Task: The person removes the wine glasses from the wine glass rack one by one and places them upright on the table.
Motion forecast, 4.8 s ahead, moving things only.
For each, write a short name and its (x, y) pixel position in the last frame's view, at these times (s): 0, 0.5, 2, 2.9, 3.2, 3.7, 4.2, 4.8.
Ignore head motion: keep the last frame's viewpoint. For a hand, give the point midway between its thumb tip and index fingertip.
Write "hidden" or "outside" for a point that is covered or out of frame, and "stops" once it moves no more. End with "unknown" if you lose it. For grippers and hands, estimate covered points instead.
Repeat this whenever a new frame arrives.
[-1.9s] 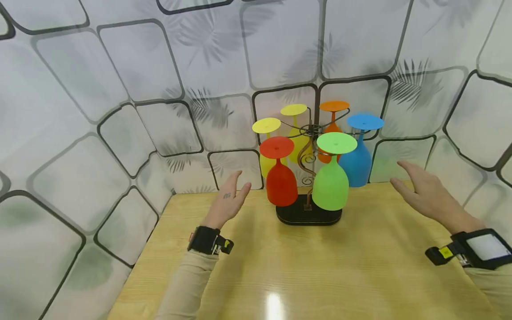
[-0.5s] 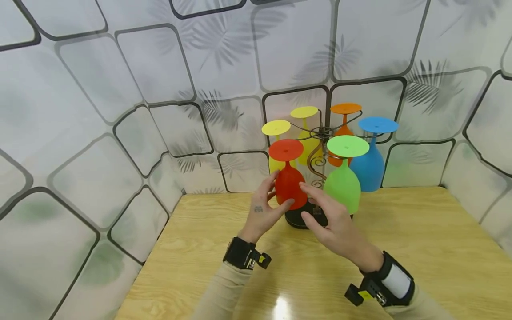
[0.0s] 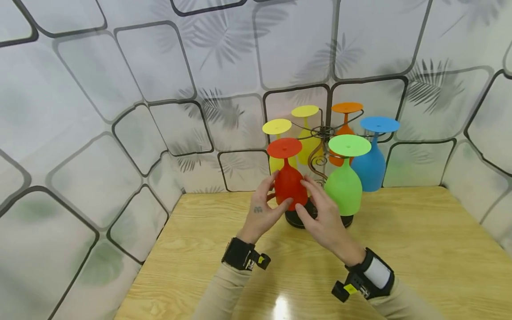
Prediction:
red plastic wine glass: (290, 181) (289, 178) (298, 187) (296, 214) (296, 216) (297, 220) (297, 229) (300, 232)
left hand: (286, 185) (285, 180) (293, 190) (290, 209) (289, 211) (292, 210) (289, 211) (289, 219)
right hand: (298, 193) (295, 191) (296, 208) (310, 220) (306, 224) (305, 229) stops

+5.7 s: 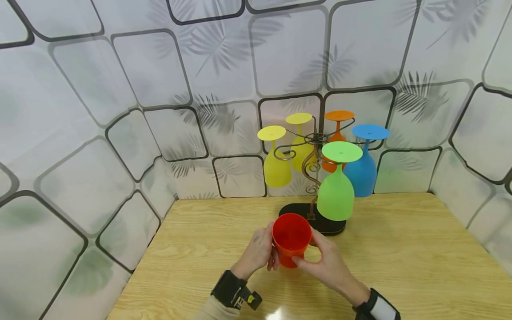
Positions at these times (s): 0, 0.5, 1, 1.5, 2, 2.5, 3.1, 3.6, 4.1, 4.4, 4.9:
green plastic wine glass: (337, 188) (337, 188) (337, 188) (337, 188) (337, 188) (337, 188) (337, 188) (335, 188) (336, 190) (334, 192) (326, 191)
left hand: (281, 234) (280, 235) (279, 236) (277, 237) (275, 237) (263, 217) (287, 194) (315, 187) (323, 193) (321, 195) (315, 194)
right hand: (294, 240) (292, 240) (291, 240) (290, 242) (288, 241) (313, 234) (347, 207) (342, 196) (341, 197) (337, 199) (332, 197)

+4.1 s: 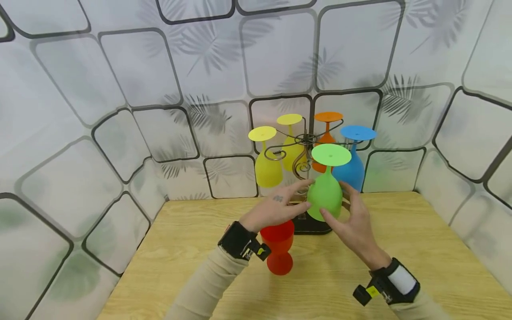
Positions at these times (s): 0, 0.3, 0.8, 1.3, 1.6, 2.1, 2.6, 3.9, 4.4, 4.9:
green plastic wine glass: (326, 189) (323, 191) (315, 190) (317, 186) (322, 184) (328, 187) (323, 196) (317, 215) stops
left hand: (313, 193) (310, 195) (305, 193) (307, 189) (312, 188) (319, 193) (318, 201) (312, 216) (315, 221) (314, 217)
right hand: (330, 196) (326, 198) (321, 196) (322, 189) (327, 188) (333, 191) (330, 199) (321, 223) stops

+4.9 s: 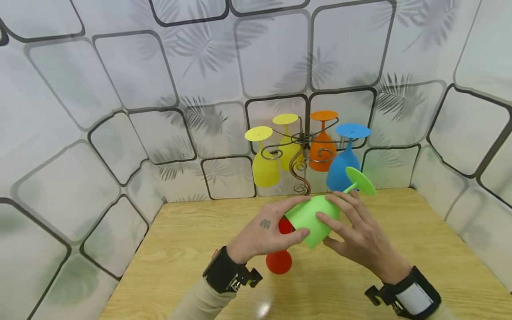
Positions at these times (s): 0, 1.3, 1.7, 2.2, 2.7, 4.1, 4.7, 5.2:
green plastic wine glass: (317, 215) (317, 218) (314, 228) (311, 233) (310, 236) (308, 241) stops
left hand: (310, 215) (310, 209) (307, 217) (306, 221) (306, 225) (308, 220) (315, 184) (329, 173)
right hand: (320, 224) (322, 221) (319, 227) (316, 232) (315, 235) (328, 229) (356, 174) (350, 162)

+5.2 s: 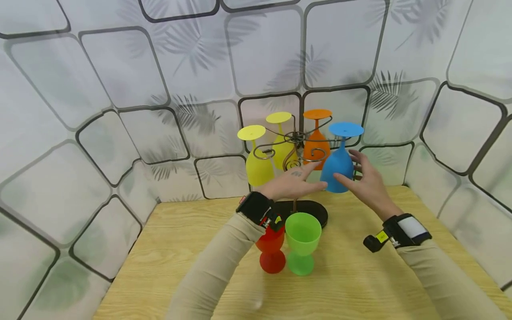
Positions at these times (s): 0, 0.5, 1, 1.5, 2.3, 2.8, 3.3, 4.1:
blue plastic wine glass: (338, 164) (339, 168) (328, 167) (326, 163) (336, 163) (342, 167) (340, 173) (332, 183)
left hand: (323, 172) (328, 172) (319, 172) (318, 169) (329, 167) (334, 173) (330, 177) (326, 186)
right hand: (343, 161) (342, 165) (331, 163) (330, 158) (339, 158) (347, 163) (345, 170) (340, 180)

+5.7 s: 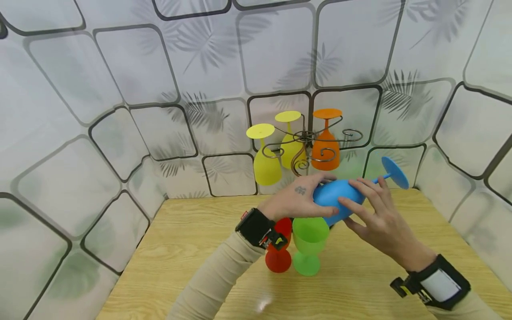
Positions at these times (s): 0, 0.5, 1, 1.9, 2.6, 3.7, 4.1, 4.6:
blue plastic wine glass: (344, 196) (356, 198) (355, 213) (344, 230) (342, 235) stops
left hand: (337, 194) (345, 191) (342, 202) (335, 215) (331, 218) (277, 180) (258, 165) (258, 160)
right hand: (342, 210) (357, 206) (363, 212) (350, 226) (347, 230) (348, 199) (309, 187) (273, 169)

